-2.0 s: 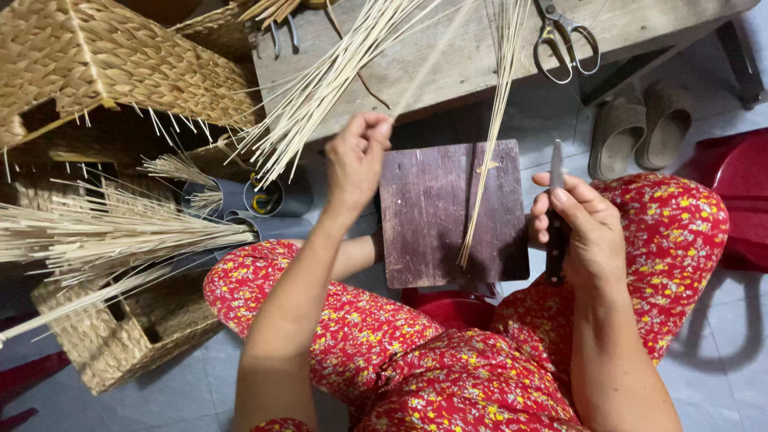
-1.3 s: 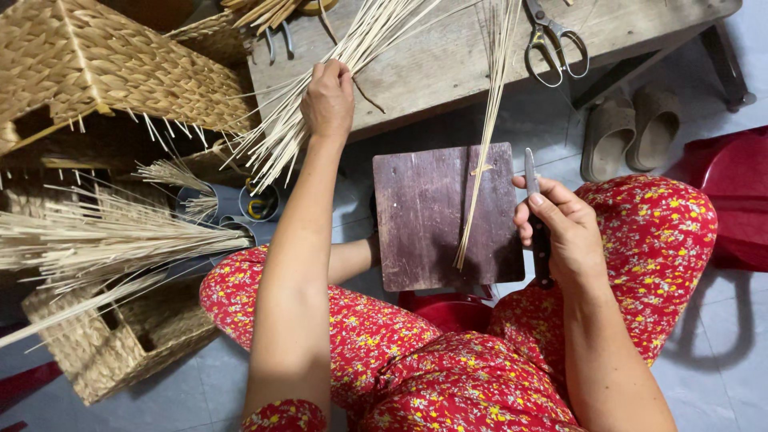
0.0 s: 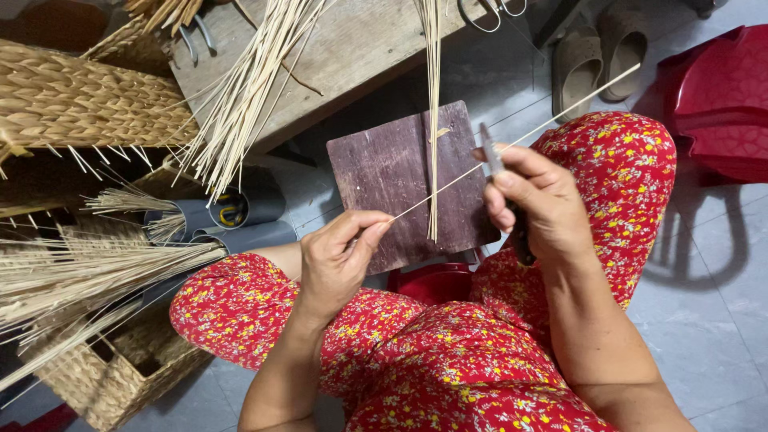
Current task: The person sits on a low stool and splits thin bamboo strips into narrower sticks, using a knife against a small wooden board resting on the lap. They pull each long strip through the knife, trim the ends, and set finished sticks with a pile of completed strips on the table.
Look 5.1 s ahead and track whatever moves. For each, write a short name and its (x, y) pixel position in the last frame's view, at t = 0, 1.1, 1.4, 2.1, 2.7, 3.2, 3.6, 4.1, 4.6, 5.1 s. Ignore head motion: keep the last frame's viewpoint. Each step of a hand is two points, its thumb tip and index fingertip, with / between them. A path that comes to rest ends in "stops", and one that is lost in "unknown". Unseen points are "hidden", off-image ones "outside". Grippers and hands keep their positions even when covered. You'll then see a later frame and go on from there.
black-handled knife: (505, 192) (461, 214) (487, 207) (562, 163) (610, 148) (466, 213) (580, 171) (504, 197) (534, 173) (535, 172)
thin bamboo strip: (480, 166) (467, 167) (486, 151) (475, 174) (441, 187) (432, 189) (412, 205) (485, 178) (487, 170) (488, 171)
large bundle of bamboo sticks: (90, 276) (90, 276) (90, 276) (90, 276) (90, 276) (90, 276) (90, 276) (90, 276) (90, 296) (105, 302)
left hand: (383, 224)/(386, 218) (381, 233)/(384, 227) (376, 233)/(380, 224) (347, 256)/(346, 249) (328, 257)/(328, 251) (376, 235)/(374, 229) (357, 239)/(356, 233) (452, 209)/(452, 201) (110, 245)/(39, 242) (99, 249)/(61, 240)
right hand: (502, 174)/(483, 156) (453, 203)/(433, 175) (478, 186)/(462, 163) (567, 143)/(554, 106) (625, 113)/(619, 84) (460, 198)/(441, 161) (599, 124)/(596, 97) (501, 182)/(489, 167) (528, 155)/(520, 149) (530, 157)/(522, 150)

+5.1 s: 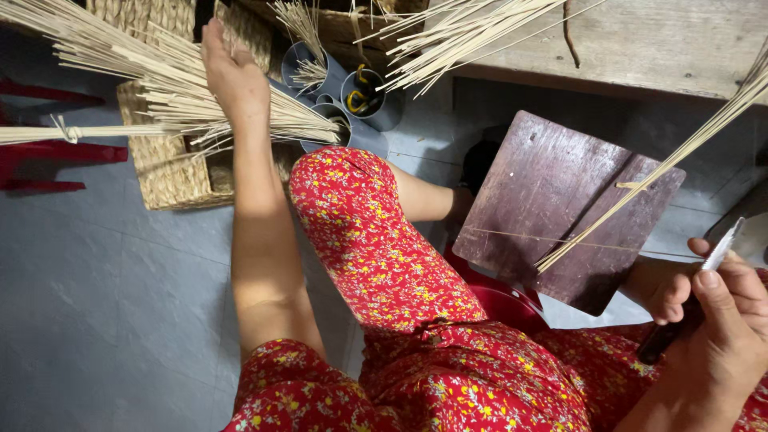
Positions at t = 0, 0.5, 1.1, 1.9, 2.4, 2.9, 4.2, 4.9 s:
black-handled knife: (694, 289) (694, 290) (691, 286) (723, 304) (744, 331) (706, 310) outside (665, 287)
thin bamboo strip: (642, 251) (644, 254) (648, 248) (672, 259) (734, 292) (752, 286) (482, 140) (640, 231)
large bundle of bamboo sticks: (228, 106) (224, 158) (217, 129) stops
left hand: (235, 47)/(211, 13) (284, 129)/(289, 121) (294, 44)/(287, 36) unknown
right hand: (705, 275)/(698, 260) (708, 277)/(700, 261) (699, 266)/(692, 250) (746, 288)/(740, 273) outside/(764, 293) (729, 293)/(718, 262) outside (684, 270)/(681, 231)

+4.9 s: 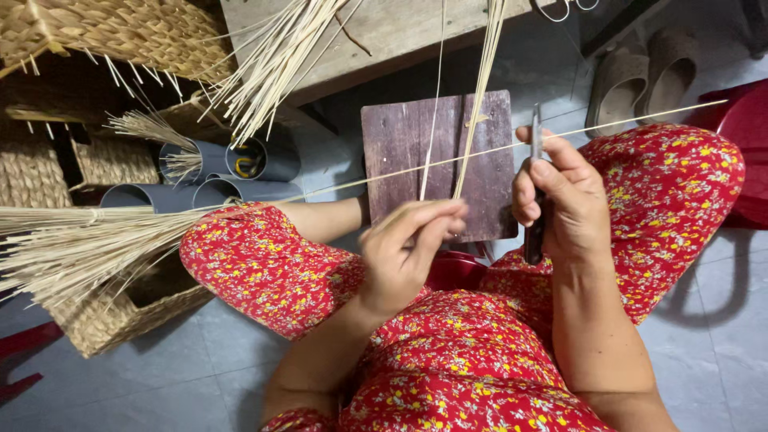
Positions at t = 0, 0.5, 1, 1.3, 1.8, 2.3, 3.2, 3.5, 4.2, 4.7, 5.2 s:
black-handled knife: (534, 184) (497, 211) (573, 182) (659, 176) (467, 220) (549, 188) (460, 222) (488, 209) (611, 181) (491, 211) (630, 180)
thin bamboo strip: (492, 151) (510, 161) (488, 184) (435, 149) (537, 159) (496, 186) (517, 154) (527, 161) (414, 168) (508, 160) (415, 106)
left hand: (446, 210)/(455, 190) (428, 199)/(431, 188) (380, 224)/(383, 215) (353, 209)/(360, 200) (415, 219)/(426, 215) (380, 236)/(390, 234) (420, 214)/(431, 208) (408, 223)/(420, 218) (352, 212)/(364, 206) (412, 214)/(424, 213) (390, 152)/(402, 145)
right hand: (535, 164)/(520, 135) (497, 184)/(484, 162) (582, 157)/(569, 135) (684, 132)/(679, 106) (465, 205)/(448, 182) (551, 168)/(533, 149) (457, 209)/(439, 187) (486, 197)/(466, 178) (614, 148)/(612, 113) (487, 187)/(472, 165) (670, 140)/(663, 118)

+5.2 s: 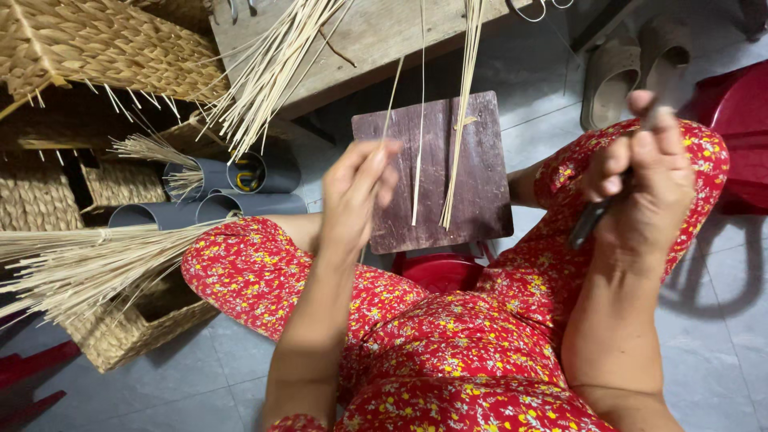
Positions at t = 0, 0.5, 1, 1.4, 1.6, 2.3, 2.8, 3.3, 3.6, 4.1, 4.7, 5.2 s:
black-handled knife: (619, 172) (598, 163) (575, 163) (480, 232) (483, 205) (486, 221) (470, 240) (526, 206) (541, 192) (649, 166) (500, 224) (510, 214)
thin bamboo strip: (389, 114) (445, 65) (439, 89) stops
flat pale bamboo strip: (422, 84) (422, 84) (412, 99) (375, 148) (352, 184) (424, 215) (431, 246) (437, 269) (437, 272) (429, 255) (451, 214) (447, 203)
left hand: (380, 159)/(393, 151) (442, 91)/(437, 81) (424, 126)/(421, 127) (367, 122)/(374, 122) (386, 160)/(394, 161) (428, 210)/(432, 202) (431, 236)/(440, 246) (432, 257)/(438, 270) (432, 256)/(438, 270) (424, 242)/(430, 253) (438, 219)/(447, 220) (454, 184)/(455, 187)
right hand: (655, 130)/(647, 109) (613, 137)/(601, 122) (582, 137)/(568, 124) (476, 220)/(452, 196) (473, 198)/(456, 159) (475, 212)/(456, 171) (469, 235)/(446, 207) (527, 196)/(507, 170) (545, 176)/(527, 149) (692, 115)/(688, 95) (502, 213)/(481, 174) unknown

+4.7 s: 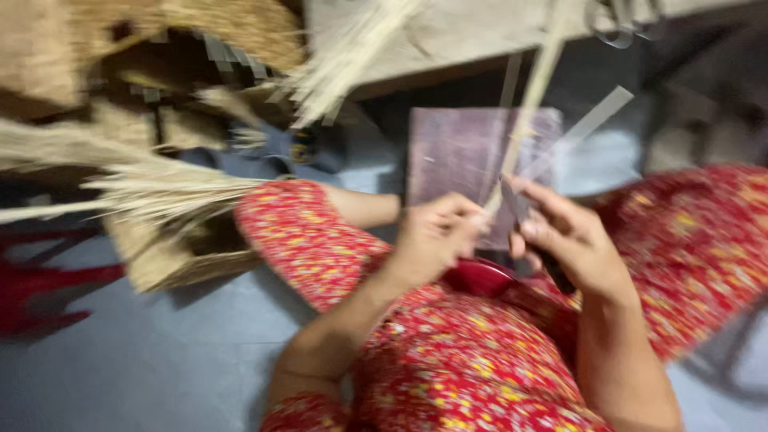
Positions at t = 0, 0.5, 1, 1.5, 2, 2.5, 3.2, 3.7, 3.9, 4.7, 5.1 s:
black-handled knife: (536, 236) (550, 228) (564, 220) (579, 210) (518, 244) (510, 230) (564, 225) (607, 199) (592, 204) (574, 215) (572, 216)
flat pale bamboo strip: (498, 204) (494, 197) (494, 176) (465, 228) (474, 196) (478, 204) (467, 196) (489, 105) (501, 84) (510, 92) (510, 92)
left hand: (477, 218)/(485, 221) (498, 191)/(497, 195) (507, 169)/(503, 171) (459, 236)/(461, 242) (459, 211)/(465, 217) (457, 222)/(460, 226) (444, 214)/(451, 216) (484, 116)/(490, 110) (500, 87)/(500, 77) (393, 65)/(387, 57) (392, 65)/(387, 65)

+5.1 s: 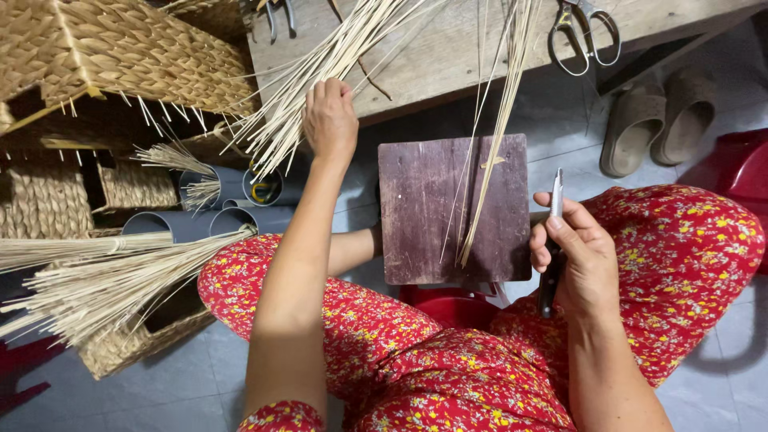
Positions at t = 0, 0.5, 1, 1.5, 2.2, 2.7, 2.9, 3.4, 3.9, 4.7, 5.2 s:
black-handled knife: (552, 242) (535, 242) (514, 249) (571, 239) (621, 246) (444, 245) (453, 235) (537, 257) (611, 232) (523, 249) (653, 243)
long bamboo strip: hidden hidden (595, 189) (576, 204) (439, 114) (510, 174) (506, 180) (529, 210) (495, 232) (529, 202) (479, 205)
left hand: (349, 92)/(343, 93) (363, 129)/(368, 121) (445, 240)/(455, 230) (409, 250)/(418, 243) (313, 221)/(323, 211) (397, 244)/(409, 238) (397, 244)/(409, 240) (399, 270)/(408, 268) (349, 275)/(360, 272) (393, 270)/(403, 271) (358, 268)/(369, 269)
right hand: (553, 217)/(540, 198) (533, 221)/(518, 199) (510, 234)/(500, 201) (577, 218)/(561, 198) (643, 212)/(648, 165) (448, 236)/(427, 214) (456, 232)/(436, 212) (535, 228)/(515, 209) (627, 211)/(612, 190) (525, 230)/(512, 201) (680, 204)/(678, 176)

